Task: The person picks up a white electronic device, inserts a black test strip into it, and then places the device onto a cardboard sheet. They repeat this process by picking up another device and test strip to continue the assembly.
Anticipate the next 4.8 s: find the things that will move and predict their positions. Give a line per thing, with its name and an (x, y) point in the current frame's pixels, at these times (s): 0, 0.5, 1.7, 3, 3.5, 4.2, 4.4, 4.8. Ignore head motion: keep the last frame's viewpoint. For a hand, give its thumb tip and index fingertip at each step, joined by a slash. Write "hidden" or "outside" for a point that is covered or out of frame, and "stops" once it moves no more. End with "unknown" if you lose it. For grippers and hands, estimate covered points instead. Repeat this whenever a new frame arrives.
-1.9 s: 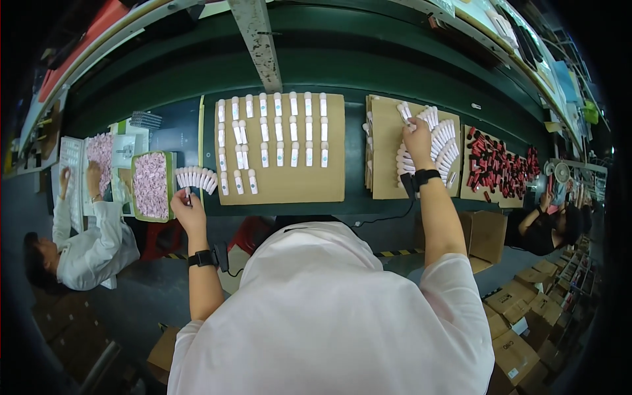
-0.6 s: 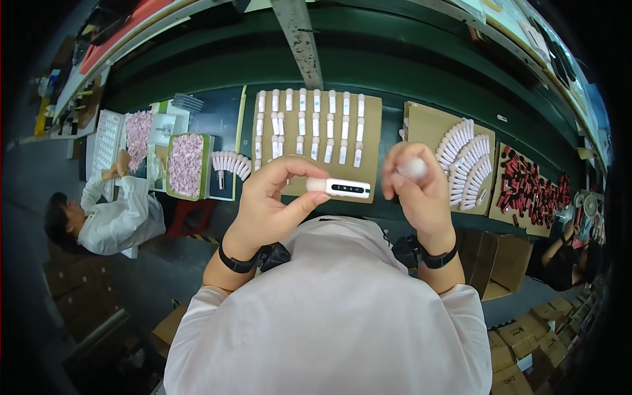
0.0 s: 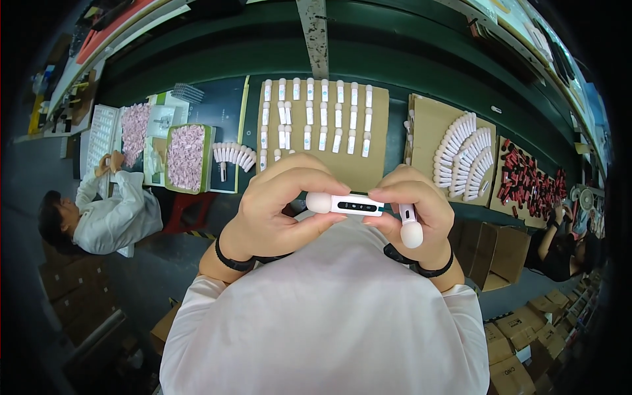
white mini wand device: (345, 204) (342, 199) (350, 207) (229, 185) (229, 167) (225, 167) (226, 172) (226, 172)
white mini wand device: (410, 225) (407, 224) (398, 192) (361, 192) (356, 205) (317, 186) (310, 193) (310, 200)
left hand: (337, 216)/(338, 187) (340, 217)/(339, 185) (359, 215)/(337, 205) (246, 183)/(240, 185) (234, 170)/(226, 169) (234, 165)/(223, 159) (271, 182)/(267, 153) (294, 214)/(294, 186)
right hand: (359, 222)/(373, 194) (356, 219)/(370, 191) (360, 191)/(351, 176) (340, 194)/(339, 187) (339, 204)/(339, 195) (317, 195)/(318, 180) (312, 197)/(309, 183) (330, 211)/(335, 191)

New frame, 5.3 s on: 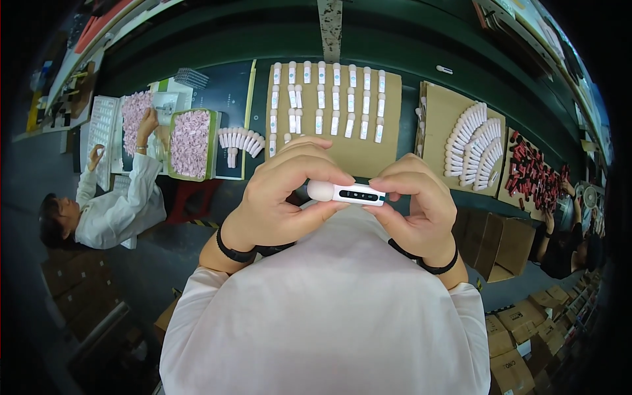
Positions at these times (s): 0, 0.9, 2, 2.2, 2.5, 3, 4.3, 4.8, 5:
white mini wand device: (347, 193) (364, 188) (349, 153) (307, 149) (244, 170) (240, 159) stops
white mini wand device: (444, 69) (444, 69) (444, 69) (444, 69) (444, 69) (444, 69) (371, 46) (409, 45) (455, 64)
left hand: (341, 203)/(345, 180) (357, 197)/(355, 174) (353, 163)/(348, 159) (317, 151)/(314, 145) (257, 167)/(249, 166) (245, 165)/(239, 164) (252, 221)/(237, 216) (318, 144)/(307, 116) (381, 138)/(376, 100)
right hand: (366, 203)/(375, 181) (373, 197)/(376, 170) (362, 146)/(349, 138) (358, 153)/(351, 141) (367, 158)/(361, 150) (368, 169)/(365, 166) (373, 56)/(372, 49) (398, 73)/(393, 63) (413, 125)/(413, 104)

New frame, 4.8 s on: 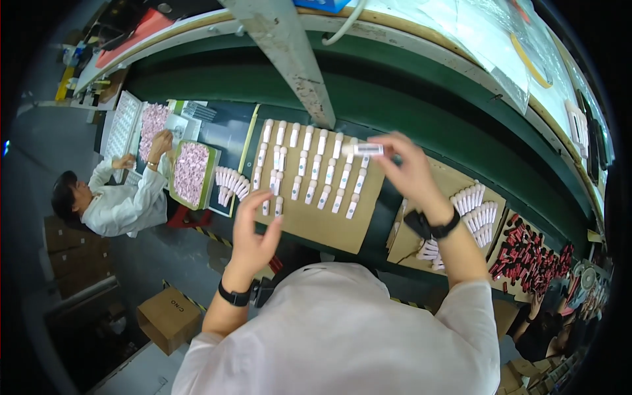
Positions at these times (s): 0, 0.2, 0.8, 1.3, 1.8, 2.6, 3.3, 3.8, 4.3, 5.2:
white mini wand device: (362, 149) (335, 226) (226, 280) (206, 276) (295, 216) (291, 210) stops
white mini wand device: hidden hidden hidden hidden hidden hidden (457, 224) (396, 283) (373, 339) (369, 345)
left hand: (275, 221)/(267, 196) (315, 240)/(315, 205) (244, 274)/(240, 262) (220, 265)/(219, 250) (242, 212)/(244, 203) (254, 197)/(253, 190) (321, 227)/(321, 220) (369, 289)/(377, 276) (361, 343)/(371, 336) (361, 347)/(372, 339)
right hand: (375, 156)/(373, 143) (353, 231)/(356, 213) (260, 282)/(260, 268) (239, 275)/(233, 269) (300, 220)/(308, 220) (341, 229)/(350, 225) (457, 227)/(460, 218) (399, 288)/(406, 283) (381, 341)/(392, 336) (374, 349)/(386, 348)

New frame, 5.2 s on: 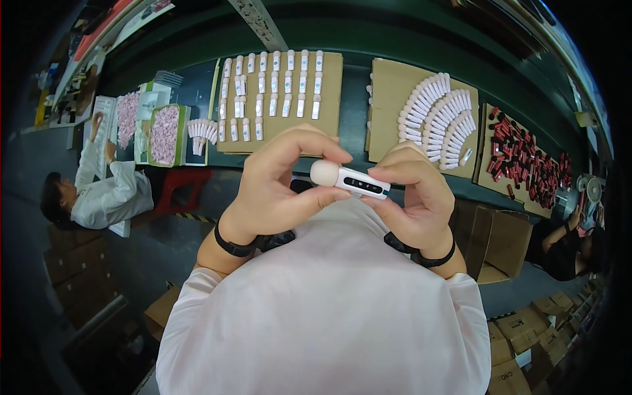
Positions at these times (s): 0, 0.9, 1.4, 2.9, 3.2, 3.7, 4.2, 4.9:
white mini wand device: (350, 180) (292, 144) (215, 156) hidden hidden hidden hidden hidden
white mini wand device: (465, 157) hidden hidden (465, 159) (468, 157) (396, 139) (364, 152) (354, 174)
left hand: (342, 191)/(344, 155) (282, 144)/(305, 101) (218, 157)/(215, 151) (227, 124)/(215, 112) (255, 116)/(247, 101) (367, 151)/(376, 123) (352, 172)/(352, 140) (347, 187)/(354, 163)
right hand: (363, 200)/(373, 173) (336, 177)/(342, 158) (308, 143)/(309, 140) (467, 159)/(470, 163) (463, 158)/(466, 163) (392, 153)/(398, 131) (374, 174)/(383, 148) (371, 192)/(385, 166)

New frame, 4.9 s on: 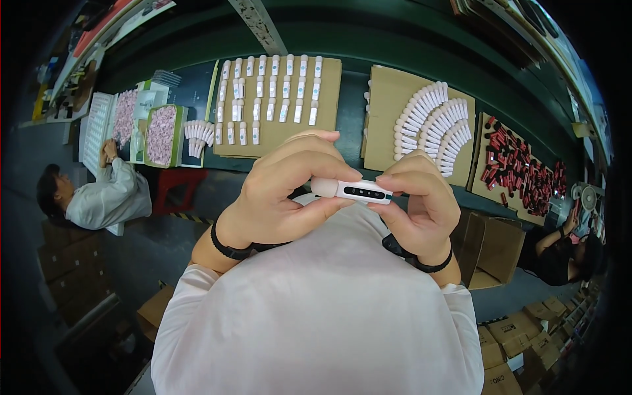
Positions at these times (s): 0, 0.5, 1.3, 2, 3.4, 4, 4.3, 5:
white mini wand device: (351, 190) (351, 177) (386, 158) (385, 168) (338, 125) (209, 159) (203, 151) (203, 151)
left hand: (343, 198)/(351, 176) (350, 192)/(352, 153) (374, 159)/(399, 133) unknown
right hand: (366, 204)/(381, 180) (363, 201)/(379, 175) (367, 194)/(409, 126) (366, 202)/(411, 137) (347, 168)/(364, 111) (324, 148)/(319, 113) (305, 154)/(299, 123) (420, 169)/(426, 160)

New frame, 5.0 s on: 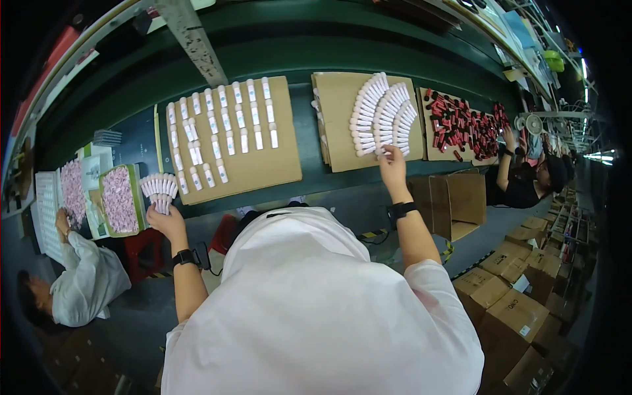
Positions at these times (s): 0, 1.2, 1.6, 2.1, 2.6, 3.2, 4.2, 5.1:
white mini wand device: (385, 151) (365, 150) (387, 173) (389, 178) (286, 143) (189, 210) (171, 203) (189, 203)
white mini wand device: hidden hidden hidden hidden (368, 146) (365, 145) (344, 142) (323, 188)
left hand: (168, 207)/(152, 204) (329, 166)/(328, 145) (361, 185)/(367, 164) (364, 190)/(372, 168) (293, 151)/(283, 135) (191, 214)/(187, 213) (174, 205)/(166, 204) (319, 203)/(314, 178)
right hand: (379, 156)/(382, 147) (363, 153)/(365, 146) (378, 179)/(388, 159) (380, 185)/(393, 166) (368, 137)/(369, 125) (368, 147)/(368, 143) (349, 147)/(349, 138) (345, 193)/(345, 172)

